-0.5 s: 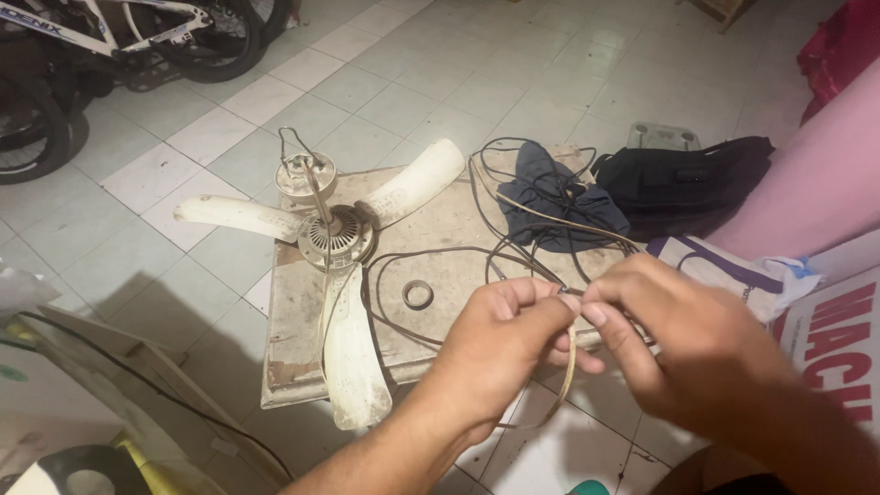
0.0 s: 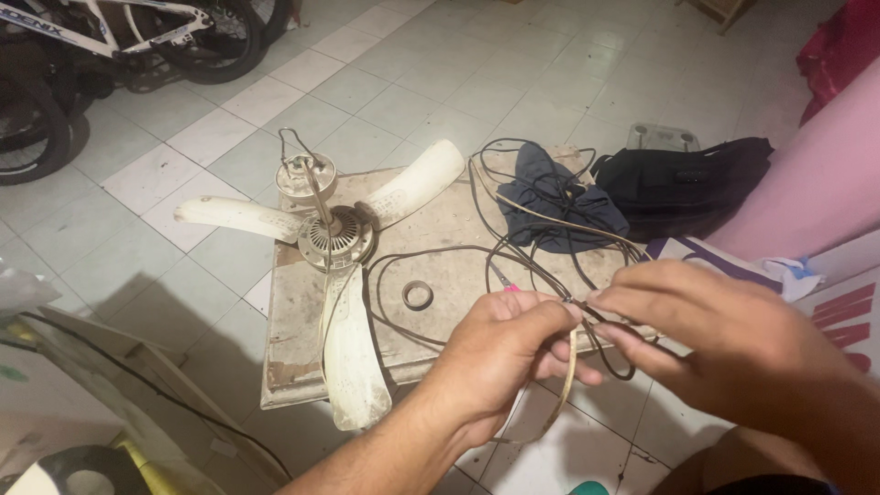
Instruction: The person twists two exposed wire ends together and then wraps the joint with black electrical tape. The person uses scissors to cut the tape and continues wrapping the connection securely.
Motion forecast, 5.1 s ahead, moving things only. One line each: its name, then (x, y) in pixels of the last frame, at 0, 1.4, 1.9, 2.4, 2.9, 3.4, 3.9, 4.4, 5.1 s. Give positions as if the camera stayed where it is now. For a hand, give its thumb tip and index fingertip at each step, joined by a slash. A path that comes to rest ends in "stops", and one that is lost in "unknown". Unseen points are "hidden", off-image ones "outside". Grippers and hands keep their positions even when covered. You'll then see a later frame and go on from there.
beige electrical cord: (571, 368) (578, 372) (580, 376) (576, 372) (561, 360) (565, 319) (562, 338) (539, 314) (580, 308)
black electrical cord: (547, 278) (557, 284) (560, 289) (563, 286) (565, 279) (600, 291) (594, 279) (589, 277) (586, 272)
left hand: (572, 309)/(592, 330) (578, 315)/(597, 335) (590, 327)/(595, 330) (586, 315)/(598, 322) (577, 301)/(591, 317) (601, 335)/(586, 298) (597, 329)/(599, 298) (585, 309)/(588, 308) (580, 310)/(580, 304)
right hand: (609, 340)/(605, 299) (614, 349)/(620, 314) (608, 341)/(604, 336) (610, 335)/(606, 348) (633, 335)/(620, 292) (620, 308)/(608, 279) (624, 307)/(615, 272) (610, 313)/(602, 288) (605, 315)/(597, 286)

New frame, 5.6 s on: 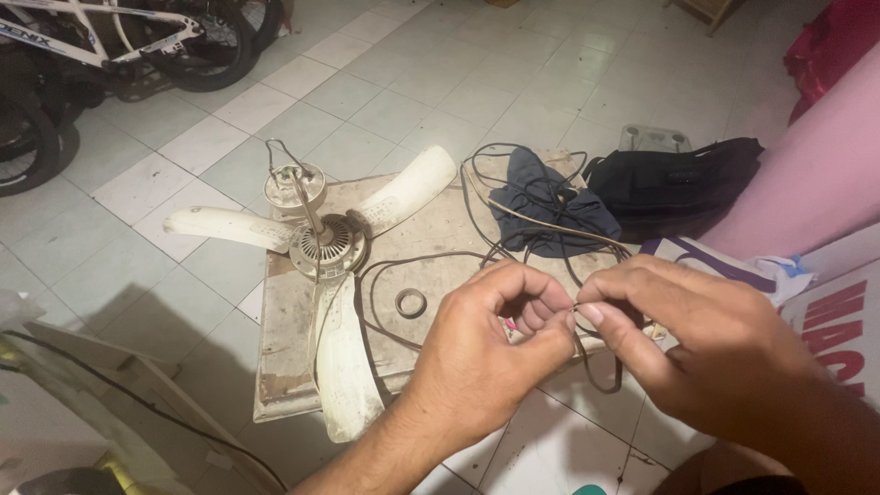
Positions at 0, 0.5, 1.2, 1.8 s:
beige electrical cord: (568, 316) (570, 307) (555, 375) (521, 326)
black electrical cord: (576, 281) (577, 276) (590, 295) (581, 304)
left hand: (566, 330)/(562, 311) (570, 319)/(568, 308) (578, 340)/(584, 334) (572, 331)/(576, 334)
right hand: (596, 326)/(594, 299) (603, 322)/(601, 300) (629, 348)/(607, 321) (613, 338)/(599, 303)

